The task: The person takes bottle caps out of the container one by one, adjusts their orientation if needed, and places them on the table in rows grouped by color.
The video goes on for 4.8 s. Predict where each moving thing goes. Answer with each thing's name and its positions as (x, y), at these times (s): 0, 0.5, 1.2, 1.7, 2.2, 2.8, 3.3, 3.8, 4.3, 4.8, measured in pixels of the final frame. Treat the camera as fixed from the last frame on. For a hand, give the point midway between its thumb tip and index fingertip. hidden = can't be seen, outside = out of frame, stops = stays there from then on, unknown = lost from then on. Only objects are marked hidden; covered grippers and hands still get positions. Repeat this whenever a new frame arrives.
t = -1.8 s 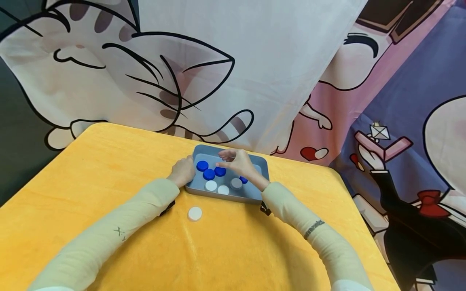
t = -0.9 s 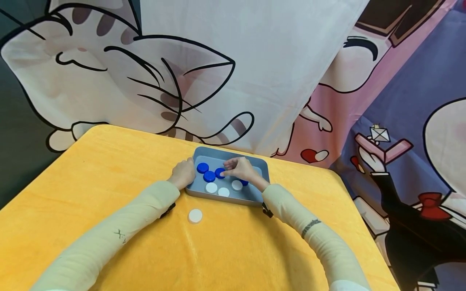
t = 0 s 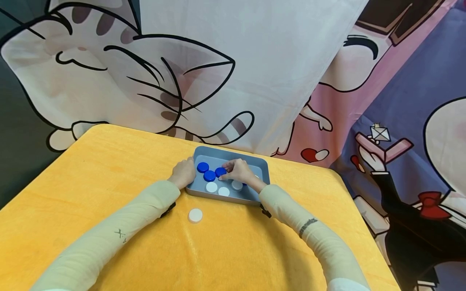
blue bottle cap: (221, 172) (221, 172) (221, 170) (223, 169) (223, 168) (223, 170) (220, 180) (216, 191) (206, 208) (198, 222)
right hand: (219, 174) (219, 174) (221, 173) (222, 170) (222, 169) (222, 173) (218, 182) (215, 193) (205, 211) (197, 225)

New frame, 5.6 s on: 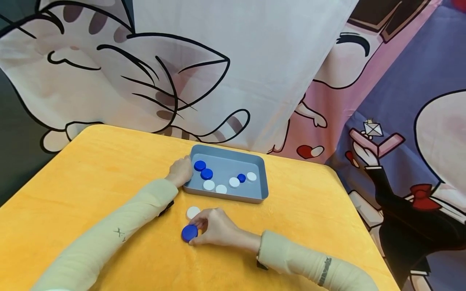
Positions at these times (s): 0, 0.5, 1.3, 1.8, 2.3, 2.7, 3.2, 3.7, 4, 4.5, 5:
right hand: (188, 236) (187, 238) (186, 238) (188, 230) (190, 221) (191, 208) (193, 194) (199, 180) (203, 177) (210, 177) (209, 181)

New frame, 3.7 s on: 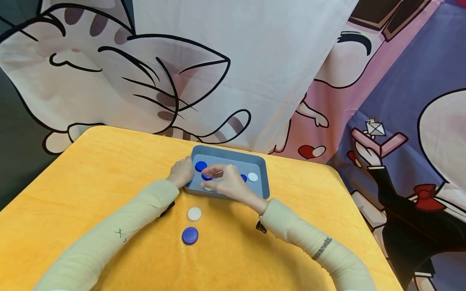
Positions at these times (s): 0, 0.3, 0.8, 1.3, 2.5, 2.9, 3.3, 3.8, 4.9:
white bottle cap: (209, 187) (209, 187) (209, 187) (209, 187) hidden (210, 185) (210, 183) (213, 182) (216, 196)
right hand: (199, 181) (203, 177) (211, 177) (210, 182) unknown

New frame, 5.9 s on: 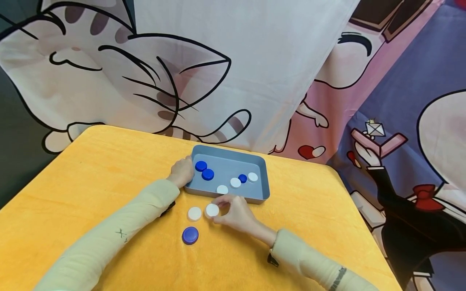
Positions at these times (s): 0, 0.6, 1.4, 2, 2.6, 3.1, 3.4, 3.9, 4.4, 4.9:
right hand: (210, 213) (210, 216) (211, 218) (210, 219) (210, 213) (211, 204) (212, 194) (212, 183) (211, 172) (211, 168)

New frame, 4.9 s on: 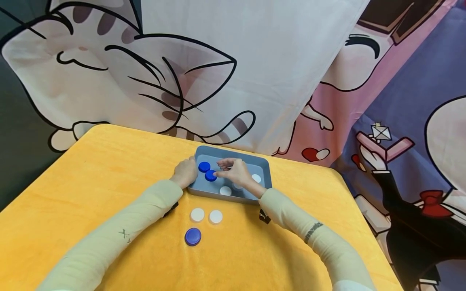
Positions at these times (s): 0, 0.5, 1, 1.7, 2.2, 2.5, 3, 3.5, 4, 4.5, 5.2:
blue bottle cap: (210, 175) (210, 175) (210, 175) (211, 175) (211, 175) (212, 175) (216, 175) (217, 176) (216, 179) (214, 190) (215, 202)
right hand: (214, 169) (211, 172) (210, 175) (209, 176) (209, 176) (211, 176) (215, 176) (215, 177) (214, 181) (212, 192) (214, 205)

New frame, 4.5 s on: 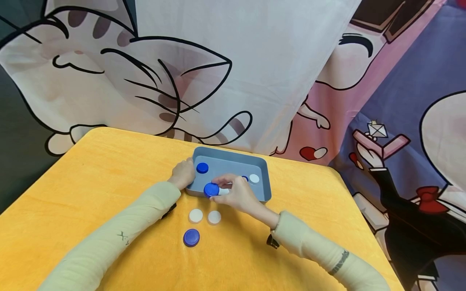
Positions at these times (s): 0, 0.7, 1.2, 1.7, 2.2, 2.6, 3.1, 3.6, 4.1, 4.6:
blue bottle cap: (211, 190) (212, 202) (214, 214) (215, 227) (212, 236) stops
right hand: (210, 192) (211, 205) (212, 217) (213, 230) (211, 240) (211, 242) (210, 243) (209, 239) (213, 227) (218, 210)

